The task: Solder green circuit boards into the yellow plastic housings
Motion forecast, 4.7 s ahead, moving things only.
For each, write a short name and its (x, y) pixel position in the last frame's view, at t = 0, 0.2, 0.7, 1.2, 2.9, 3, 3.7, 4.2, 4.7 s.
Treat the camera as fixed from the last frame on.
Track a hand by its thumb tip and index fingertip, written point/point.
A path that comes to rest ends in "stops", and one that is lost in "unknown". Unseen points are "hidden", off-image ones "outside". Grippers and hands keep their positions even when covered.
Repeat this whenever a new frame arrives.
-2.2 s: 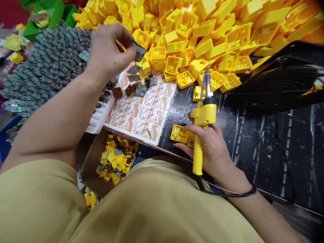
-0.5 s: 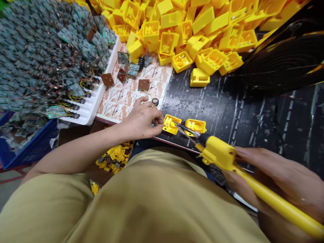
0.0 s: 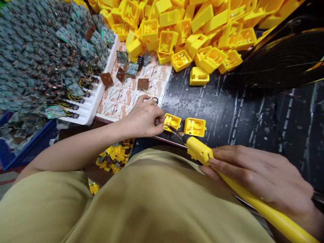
yellow soldering gun: (202, 153) (219, 153) (221, 145) (211, 143) (235, 99) (229, 95) (210, 88) hidden hidden
yellow plastic housing: (195, 127) (195, 127) (195, 127) (195, 127) (198, 118) (192, 116) (175, 109) (178, 110) (178, 110)
green circuit board with wires: hidden hidden hidden (160, 129) (149, 131) stops
brown-backed circuit board with wires: (143, 84) (143, 84) (143, 84) (143, 84) (143, 84) (144, 85) (159, 94) hidden hidden
left hand: (160, 124)/(158, 126) (161, 124)/(159, 126) (159, 120)/(160, 123) (164, 114)/(162, 117) (155, 113)/(159, 107) (147, 97)/(153, 97) (160, 97)/(165, 99) (166, 106)/(165, 109) (164, 109)/(164, 111)
right hand: (206, 167)/(209, 168) (213, 164)/(221, 166) (223, 158)/(236, 134) (216, 156)/(220, 158) (197, 127)/(203, 113) (193, 124)/(198, 109) (182, 119)/(185, 105) unknown

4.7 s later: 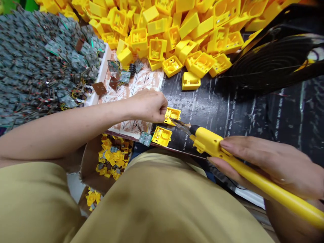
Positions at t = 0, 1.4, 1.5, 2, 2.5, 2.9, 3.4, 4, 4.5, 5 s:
yellow soldering gun: hidden (223, 132) (222, 132) (218, 133) (215, 135) (204, 137) (211, 103) (219, 62) (235, 79) (227, 104)
yellow plastic housing: (191, 81) (191, 81) (191, 81) (191, 81) (191, 81) (191, 81) (191, 81) (191, 81) (191, 81) (174, 116)
yellow plastic housing: (202, 64) (202, 64) (202, 64) (202, 64) (202, 64) (202, 64) (202, 64) (203, 86) (208, 100) (204, 127)
brown-backed circuit board with wires: hidden (158, 116) (158, 116) (159, 107) hidden hidden hidden hidden hidden hidden
left hand: (159, 116)/(159, 117) (159, 109)/(161, 107) (161, 108)/(161, 108) (164, 108)/(163, 109) (167, 108)/(166, 110) (168, 107)/(166, 111) (167, 107)/(165, 111) (174, 128)/(176, 113) (161, 128)/(159, 127) (170, 107)/(171, 101)

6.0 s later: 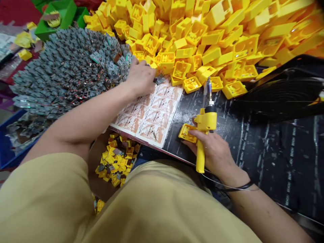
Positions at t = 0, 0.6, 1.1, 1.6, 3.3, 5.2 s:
yellow soldering gun: (205, 123) (208, 123) (208, 124) (208, 121) (252, 171) (234, 162)
yellow plastic housing: (186, 132) (187, 132) (187, 133) (187, 133) (196, 145) (196, 145)
yellow plastic housing: (195, 137) (197, 137) (196, 138) (197, 138) (208, 147) (208, 147)
left hand: (152, 82)/(155, 80) (140, 70)/(140, 69) (148, 86)/(147, 87) (150, 44)/(152, 50) (174, 137)/(171, 138) (174, 131)/(173, 132)
right hand: (186, 141)/(190, 132) (189, 141)/(192, 131) (188, 142)/(191, 130) (186, 141)/(191, 130) (245, 183)/(255, 183) (235, 175)/(245, 166)

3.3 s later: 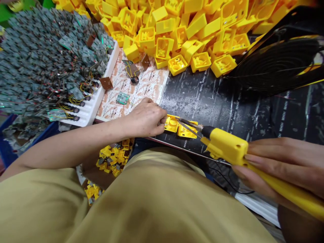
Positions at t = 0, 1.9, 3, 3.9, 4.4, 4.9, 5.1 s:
yellow soldering gun: (229, 148) (212, 141) (248, 121) (211, 89) (212, 114) (212, 139) (212, 149)
yellow plastic housing: (188, 129) (188, 129) (188, 129) (187, 110) (183, 108) stops
left hand: (159, 124)/(157, 126) (159, 118)/(158, 119) (159, 118)/(158, 119) (142, 107)/(145, 107) (166, 129)/(166, 127) (167, 123)/(166, 125) (168, 122)/(165, 125)
right hand: (222, 160)/(231, 160) (214, 154)/(221, 144) (215, 142)/(214, 125) (183, 118)/(188, 104) unknown

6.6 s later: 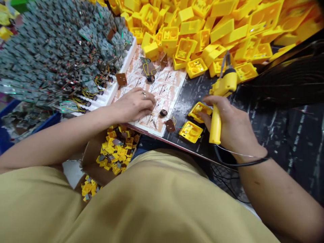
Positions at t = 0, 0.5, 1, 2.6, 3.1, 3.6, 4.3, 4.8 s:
yellow soldering gun: (222, 89) (247, 110) (282, 139) (262, 130) (285, 143) (244, 141) (238, 137) (258, 132)
yellow plastic housing: (200, 112) (194, 116) stops
left hand: (149, 111)/(151, 112) (179, 108)/(182, 109) (185, 108)/(185, 110) (184, 92)/(182, 89) (188, 106)/(186, 109) (188, 112)/(182, 116) stops

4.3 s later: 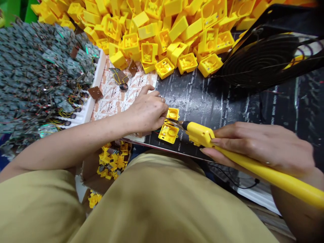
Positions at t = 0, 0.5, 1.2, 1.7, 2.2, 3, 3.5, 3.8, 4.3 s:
yellow soldering gun: (201, 135) (219, 128) (244, 117) (242, 115) (230, 110) (193, 103) (184, 115) (161, 113) (194, 114)
yellow plastic housing: (165, 68) (165, 68) (165, 68) (165, 67) (167, 127) (178, 125) (172, 132) (158, 131) (185, 134)
yellow plastic housing: (149, 53) (149, 53) (149, 53) (147, 52) (132, 88) (152, 113) (155, 130) (143, 131) (169, 133)
yellow plastic housing: hidden hidden hidden hidden (88, 123) (88, 123) (88, 123) (90, 126) (136, 132)
left hand: (162, 115)/(159, 119) (162, 115)/(159, 118) (170, 148)/(185, 128) (166, 82)/(169, 64) (155, 125)/(160, 109) (159, 109)/(154, 102) (157, 138)/(161, 118) (95, 122)/(98, 116) (138, 136)/(148, 116)

